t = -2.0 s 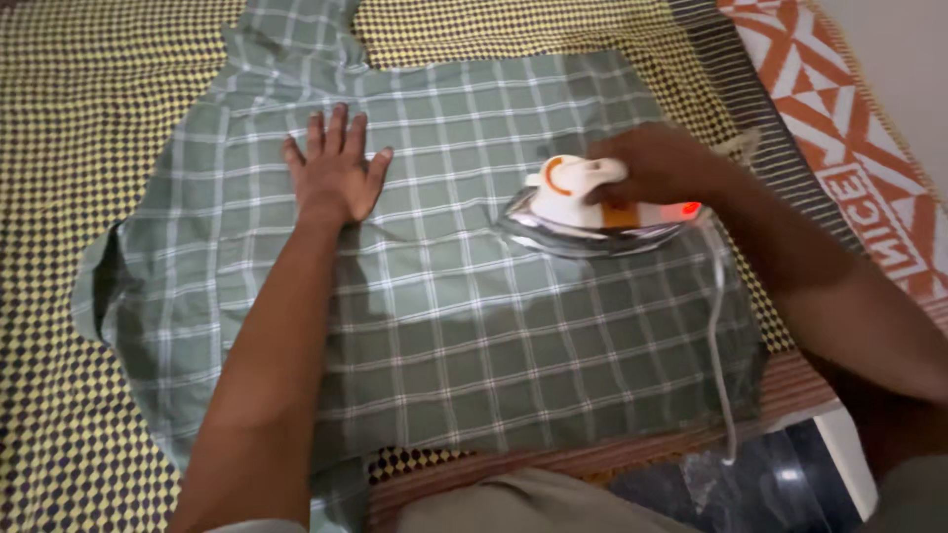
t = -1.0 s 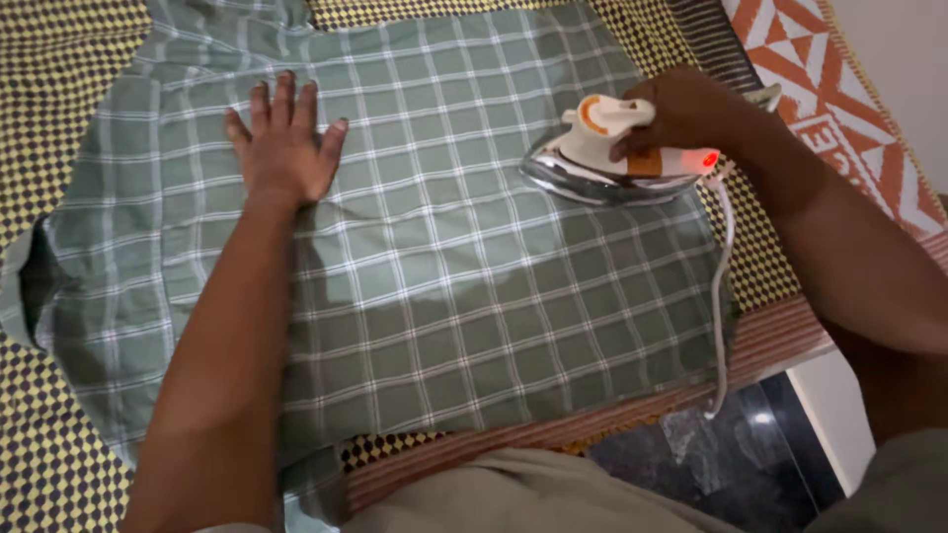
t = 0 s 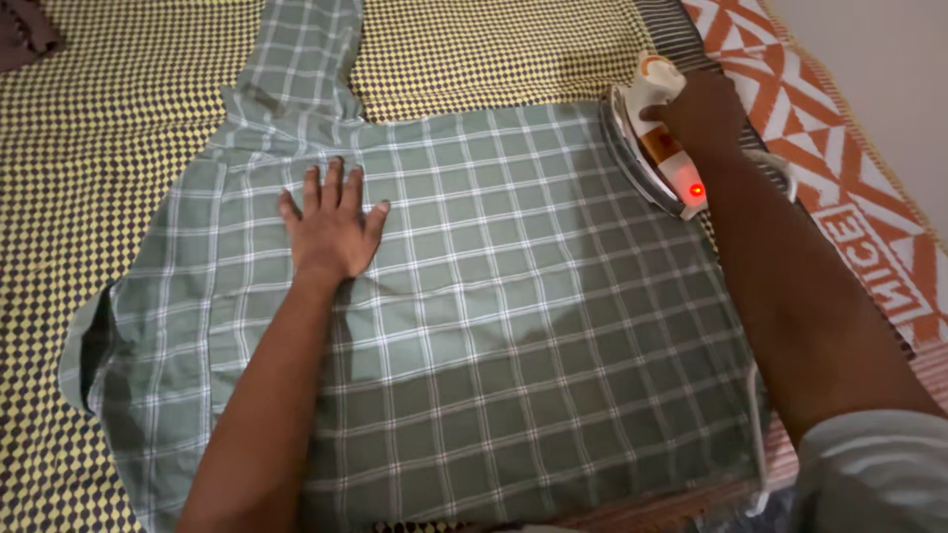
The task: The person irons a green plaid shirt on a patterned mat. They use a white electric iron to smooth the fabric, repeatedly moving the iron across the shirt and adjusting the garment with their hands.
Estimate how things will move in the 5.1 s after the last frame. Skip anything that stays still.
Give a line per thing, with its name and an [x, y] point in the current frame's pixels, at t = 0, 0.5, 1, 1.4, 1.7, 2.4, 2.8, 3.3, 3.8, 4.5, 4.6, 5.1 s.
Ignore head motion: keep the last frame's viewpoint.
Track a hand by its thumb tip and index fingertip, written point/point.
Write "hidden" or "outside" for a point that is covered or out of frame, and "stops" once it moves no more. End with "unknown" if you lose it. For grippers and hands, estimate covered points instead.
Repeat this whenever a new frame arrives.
white electric iron: [656, 145] [657, 135] [520, 197] [524, 194] [517, 192] [512, 170] [462, 162] [535, 142] [642, 131] [669, 128] [666, 123] [636, 131]
green plaid shirt: [422, 311] [422, 311] [422, 311] [422, 311] [383, 360] [389, 366] [391, 363] [383, 353] [389, 345] [414, 325] stops
left hand: [383, 206]/[354, 167] [380, 205]/[351, 167] [372, 173]/[365, 130] [355, 135]/[350, 120] [344, 118]/[336, 114] [343, 124]/[337, 125] [338, 125]/[336, 123] [314, 123]/[311, 125] [318, 118]/[316, 121] [339, 149]/[330, 126] [385, 197]/[377, 170] [413, 207]/[396, 164]
right hand: [641, 119]/[682, 101] [639, 107]/[673, 88] [502, 186]/[527, 162] [504, 177]/[535, 160] [493, 177]/[529, 158] [489, 166]/[517, 137] [439, 158]/[460, 121] [530, 140]/[540, 102] [638, 131]/[657, 96] [660, 119]/[688, 85] [656, 114]/[691, 81] [624, 115]/[657, 81]

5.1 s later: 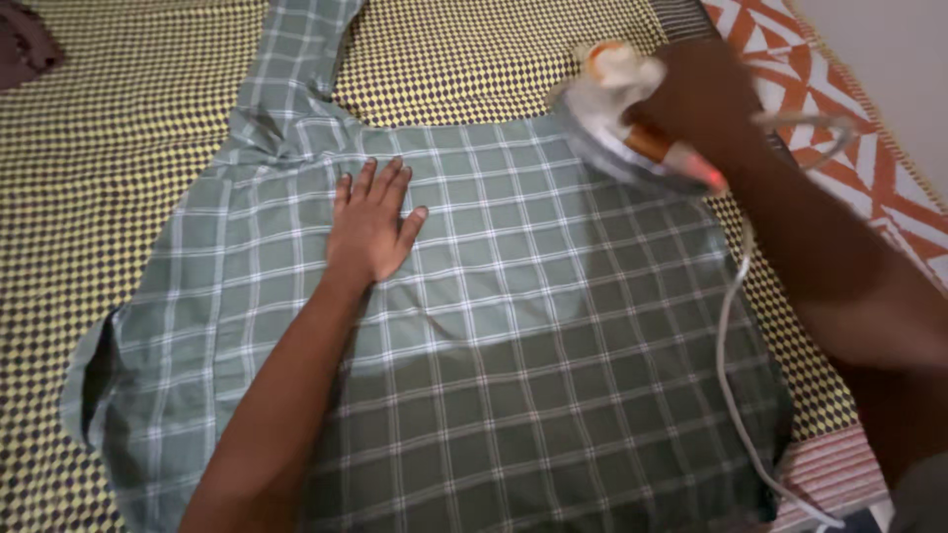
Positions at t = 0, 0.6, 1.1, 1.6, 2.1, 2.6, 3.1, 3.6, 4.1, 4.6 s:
white electric iron: [640, 130] [568, 190] [590, 199] [577, 187] [561, 164] [551, 152] [574, 144] [601, 142] [570, 211] [560, 210]
green plaid shirt: [422, 318] [422, 318] [458, 317] [470, 304] [483, 304] [481, 297] [465, 306] [461, 317] [458, 337] [458, 337]
left hand: [421, 211]/[404, 169] [428, 211]/[411, 171] [593, 157]/[559, 176] [598, 157]/[576, 153] [585, 144]/[569, 115] [575, 137]/[566, 114] [598, 127]/[584, 99] [628, 125]/[611, 97] [597, 181]/[585, 174] [191, 285]/[151, 278]
right hand: [627, 115]/[660, 80] [567, 134]/[575, 162] [650, 117]/[656, 125] [648, 114]/[649, 113] [653, 117]/[653, 130] [650, 115]/[649, 125] [653, 118]/[653, 131] [663, 109]/[657, 120] [641, 105]/[643, 113] [547, 179]/[588, 178]

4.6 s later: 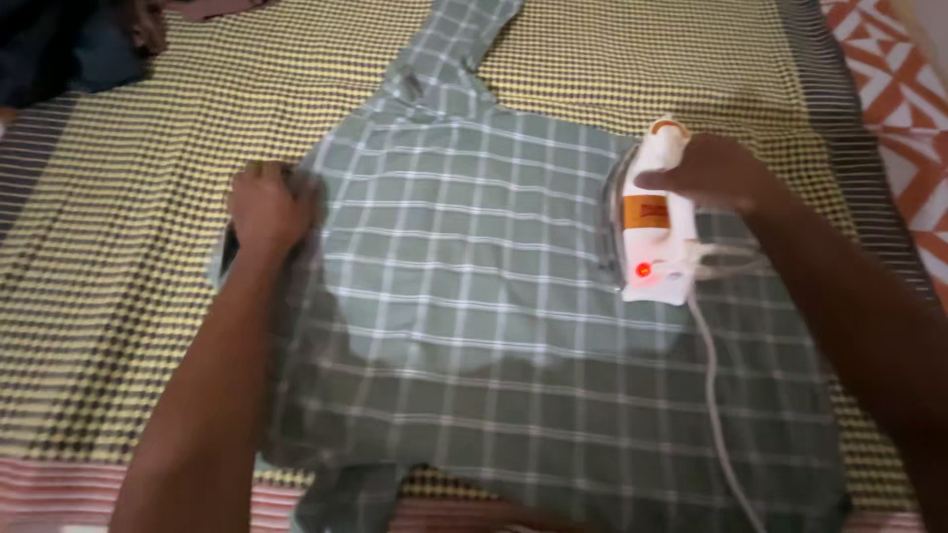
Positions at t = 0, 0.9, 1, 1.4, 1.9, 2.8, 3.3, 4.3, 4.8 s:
white electric iron: [652, 215] [502, 184] [488, 179] [441, 166] [523, 201] [607, 219] [662, 238] [728, 205] [709, 252]
green plaid shirt: [526, 303] [503, 345] [500, 346] [492, 340] [484, 324] [477, 292] stops
left hand: [316, 186]/[290, 170] [336, 138]/[334, 140] [339, 142]/[331, 146] [336, 135]/[328, 142] [330, 130]/[326, 136] [401, 181]/[362, 142] stops
right hand: [649, 180]/[690, 192] [475, 169]/[490, 139] [457, 168]/[471, 137] [412, 154]/[434, 124] [496, 197]/[512, 165] [583, 198]/[604, 168] [642, 218]/[671, 178] [713, 172]/[750, 170] [694, 239]/[715, 208]

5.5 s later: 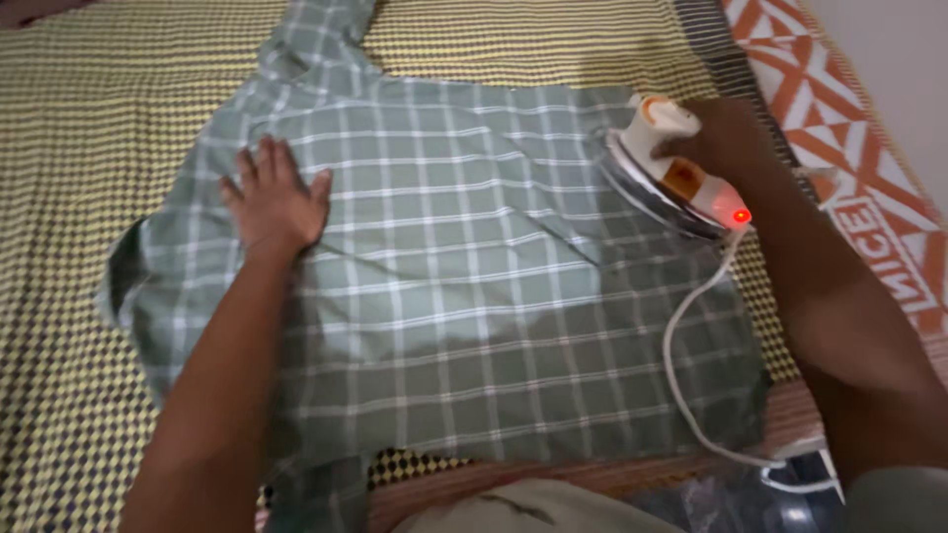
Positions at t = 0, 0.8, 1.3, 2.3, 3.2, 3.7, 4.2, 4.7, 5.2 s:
white electric iron: [671, 173] [706, 126] [665, 127] [850, 160] outside outside outside outside outside
left hand: [327, 174]/[276, 139] [336, 178]/[286, 143] [335, 178]/[285, 141] [343, 175]/[298, 141] [659, 48]/[658, 41] [714, 228]/[696, 182] [738, 297]/[712, 224] [772, 298]/[782, 259] [764, 223]/[783, 218]
right hand: [654, 155]/[676, 118] [687, 93]/[723, 70] [649, 96]/[686, 76] [877, 128]/[896, 131] outside outside outside outside outside

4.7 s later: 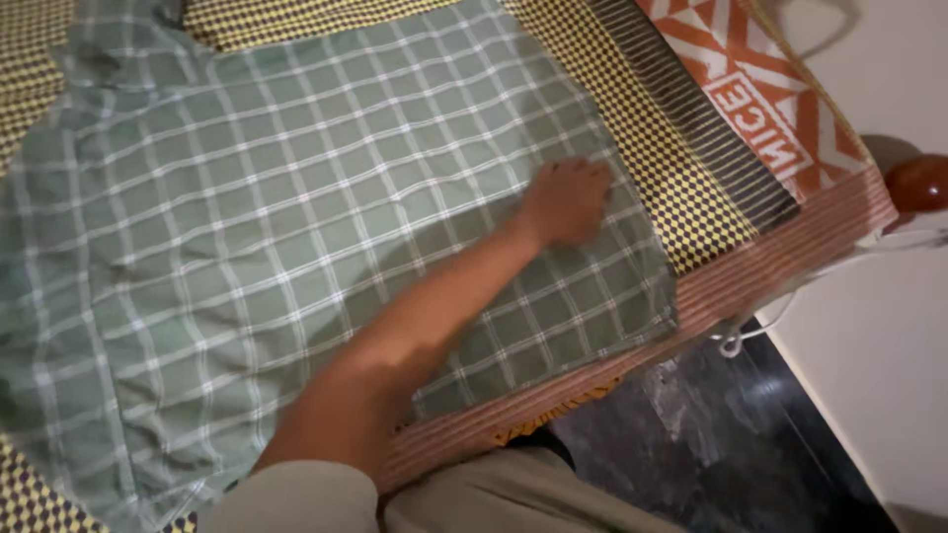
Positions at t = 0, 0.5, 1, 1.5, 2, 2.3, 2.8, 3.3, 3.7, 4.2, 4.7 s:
white electric iron: [833, 59] [871, 73] [866, 130] [848, 157] [856, 183] [841, 191] [815, 182] [811, 170] [735, 97] [561, 144] [571, 108]
green plaid shirt: [318, 237] [313, 243] [315, 243] [306, 241] [296, 238] [293, 235] [309, 228] [309, 230] [318, 213] stops
left hand: [604, 207]/[609, 169] [594, 141]/[610, 133] [506, 147]/[517, 136] [565, 116]/[566, 115] [588, 122]/[593, 127] [576, 96]/[584, 92] [526, 144]/[568, 122] [545, 150]/[555, 145] [532, 137]/[555, 121] [481, 148]/[470, 109] [356, 121]/[303, 84]
right hand: [880, 99]/[874, 79] [879, 104]/[884, 72] [870, 122]/[887, 78] [866, 143]/[891, 90] [867, 169]/[877, 140] [854, 175]/[880, 133] [834, 167]/[855, 124] [828, 146]/[853, 102] [749, 49]/outside [544, 107]/[576, 92] [558, 68]/[588, 51]

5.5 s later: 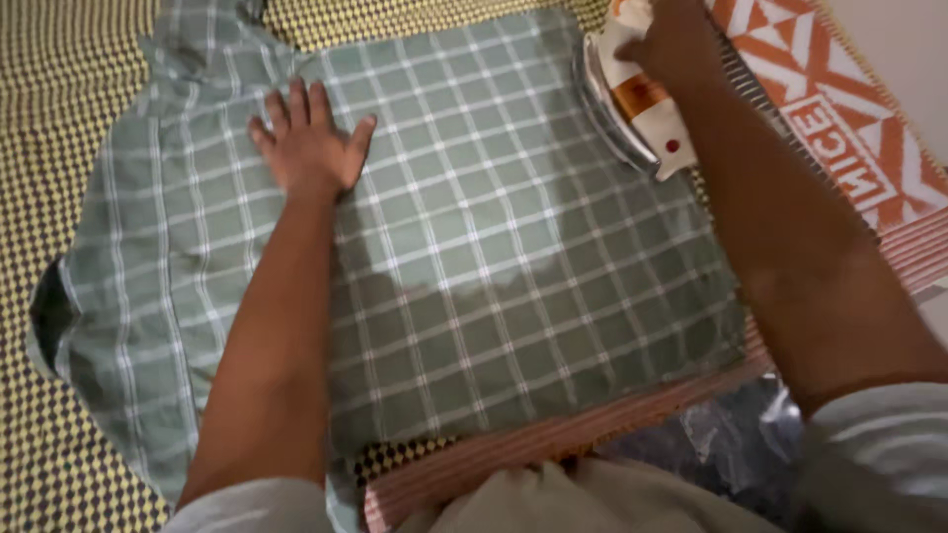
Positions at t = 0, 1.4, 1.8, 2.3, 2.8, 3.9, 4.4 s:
white electric iron: [633, 93] [596, 149] [567, 165] [537, 172] [573, 150] [533, 184] hidden
left hand: [369, 120]/[311, 82] [357, 113]/[300, 79] [360, 113]/[305, 75] [356, 112]/[299, 74] [338, 173]/[293, 121] [240, 213]/[183, 187] [261, 192]/[227, 212]
right hand: [621, 57]/[651, 13] [585, 129]/[604, 89] [548, 153]/[574, 120] [499, 149]/[524, 127] [560, 122]/[584, 94] [492, 150]/[530, 146] unknown

